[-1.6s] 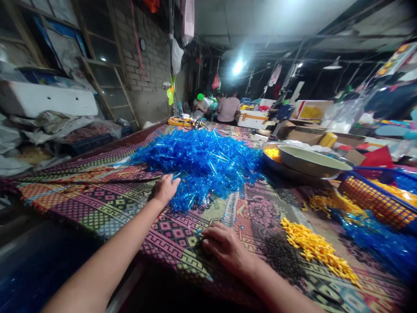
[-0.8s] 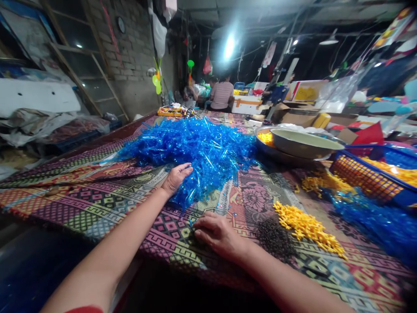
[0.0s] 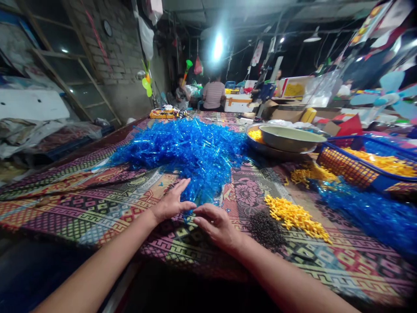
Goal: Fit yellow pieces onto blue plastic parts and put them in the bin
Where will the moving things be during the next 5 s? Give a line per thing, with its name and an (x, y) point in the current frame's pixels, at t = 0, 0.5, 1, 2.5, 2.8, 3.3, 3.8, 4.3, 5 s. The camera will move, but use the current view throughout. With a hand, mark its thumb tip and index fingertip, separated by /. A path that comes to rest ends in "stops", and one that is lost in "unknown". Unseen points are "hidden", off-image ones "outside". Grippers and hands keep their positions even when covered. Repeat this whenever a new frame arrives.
bunch of translucent blue plastic parts: (205, 184) (204, 187) (211, 194) (210, 193) (209, 194) stops
left hand: (194, 206)/(189, 181) (190, 169)/(186, 165) (209, 173)/(211, 173) (190, 172)/(188, 165) (183, 172)/(182, 170) (187, 176)/(185, 171) (188, 179)/(187, 173) stops
right hand: (196, 219)/(194, 216) (230, 157)/(232, 157) (223, 169)/(225, 173) (240, 181)/(236, 178) (248, 161)/(245, 158) (240, 169)/(237, 165) (220, 176)/(209, 171) (231, 176)/(227, 166) (225, 177)/(216, 171)

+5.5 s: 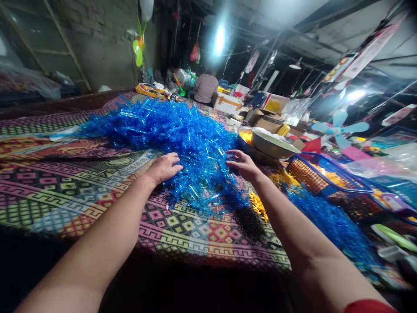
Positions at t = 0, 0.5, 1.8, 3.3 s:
left hand: (182, 166)/(182, 161) (181, 162)/(180, 161) (142, 187)/(143, 186) (229, 201)/(231, 202)
right hand: (227, 163)/(227, 153) (264, 205)/(258, 188) (321, 263)/(315, 255) (267, 246)/(261, 246)

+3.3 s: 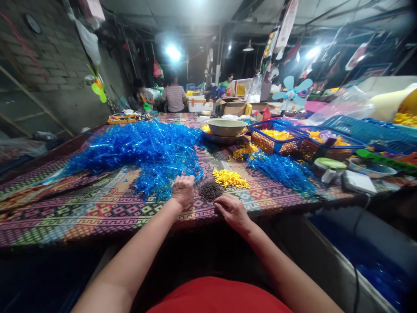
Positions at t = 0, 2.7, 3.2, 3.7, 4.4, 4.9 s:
translucent blue plastic part: hidden hidden hidden (168, 204) (201, 215) (197, 200)
left hand: (190, 183)/(194, 184) (173, 210)/(175, 208) (177, 207)/(176, 208) (171, 205)/(173, 206) (203, 223)/(207, 221) (202, 203)/(205, 199)

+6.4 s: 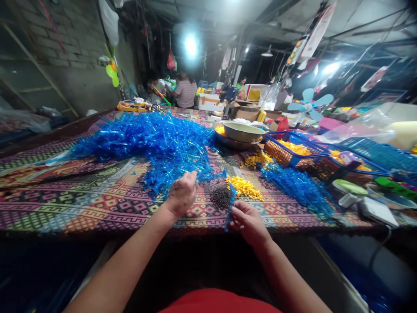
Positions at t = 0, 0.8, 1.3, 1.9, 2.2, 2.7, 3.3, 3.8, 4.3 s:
translucent blue plastic part: (231, 209) (197, 202) (271, 188) hidden hidden hidden hidden hidden hidden
translucent blue plastic part: hidden (185, 200) (162, 204) (216, 224) (210, 243) (201, 247) (206, 249) (207, 251) (204, 258)
left hand: (196, 183)/(199, 179) (193, 198)/(193, 194) (173, 203)/(173, 199) (218, 233)/(221, 240) (219, 231)/(218, 232) (211, 230)/(208, 234) (215, 233)/(213, 234) (216, 236)/(215, 235) (212, 237)/(210, 240)
right hand: (231, 207)/(234, 212) (196, 209)/(196, 192) (264, 192)/(267, 181) (230, 211)/(228, 194) (232, 217)/(224, 205) (260, 202)/(254, 201) (262, 205)/(258, 201) (256, 207)/(253, 206) (259, 210)/(259, 216)

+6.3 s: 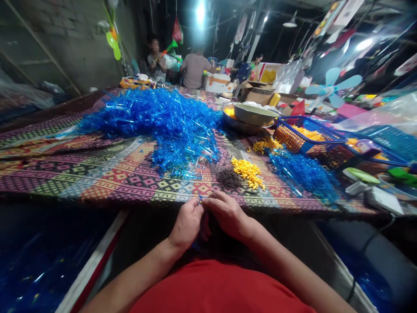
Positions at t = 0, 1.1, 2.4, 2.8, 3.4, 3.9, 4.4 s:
translucent blue plastic part: (201, 217) (198, 224) (182, 196) (182, 196) (183, 209) (184, 212) (184, 217)
small yellow plastic piece: (201, 202) (202, 201) (183, 177) (183, 177) (184, 188) (187, 192) (187, 196)
left hand: (208, 204)/(207, 210) (205, 202)/(205, 211) (186, 177)/(187, 185) (187, 177)/(188, 185) (189, 189)/(190, 198) (190, 193)/(190, 202) (191, 197)/(190, 206)
right hand: (212, 205)/(204, 203) (227, 189)/(226, 193) (227, 183)/(222, 187) (218, 189)/(212, 192) (214, 185)/(214, 189) (212, 188)/(212, 191) (218, 184)/(218, 188)

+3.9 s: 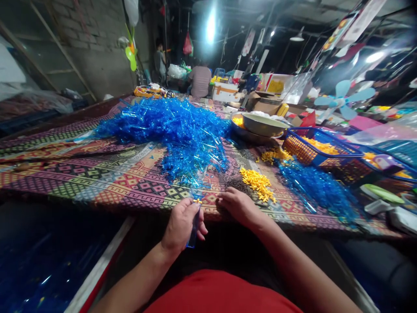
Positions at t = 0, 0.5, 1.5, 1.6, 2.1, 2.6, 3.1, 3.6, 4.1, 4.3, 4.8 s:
translucent blue plastic part: (195, 223) (194, 228) (195, 228) (195, 228) (196, 229) (197, 231) (198, 232) (195, 231) (195, 230) (197, 230) (202, 224)
small yellow plastic piece: (198, 202) (197, 206) (199, 204) (199, 205) (200, 206) (202, 207) (202, 207) (198, 207) (200, 207) (201, 207) (205, 212)
left hand: (201, 203)/(201, 213) (202, 208)/(201, 217) (201, 207)/(202, 216) (202, 208)/(202, 217) (203, 209)/(203, 218) (204, 210)/(204, 220) (205, 210)/(205, 219) (201, 209)/(202, 218) (203, 209)/(203, 218) (203, 210)/(204, 219) (207, 215)/(208, 223)
right hand: (222, 199)/(221, 202) (227, 195)/(227, 199) (230, 194)/(229, 195) (228, 195)/(226, 196) (226, 197)/(226, 201) (226, 194)/(226, 198) (220, 203)/(221, 207) (218, 205)/(218, 208) (218, 200)/(216, 200) (217, 204)/(215, 202) (211, 212)/(210, 214)

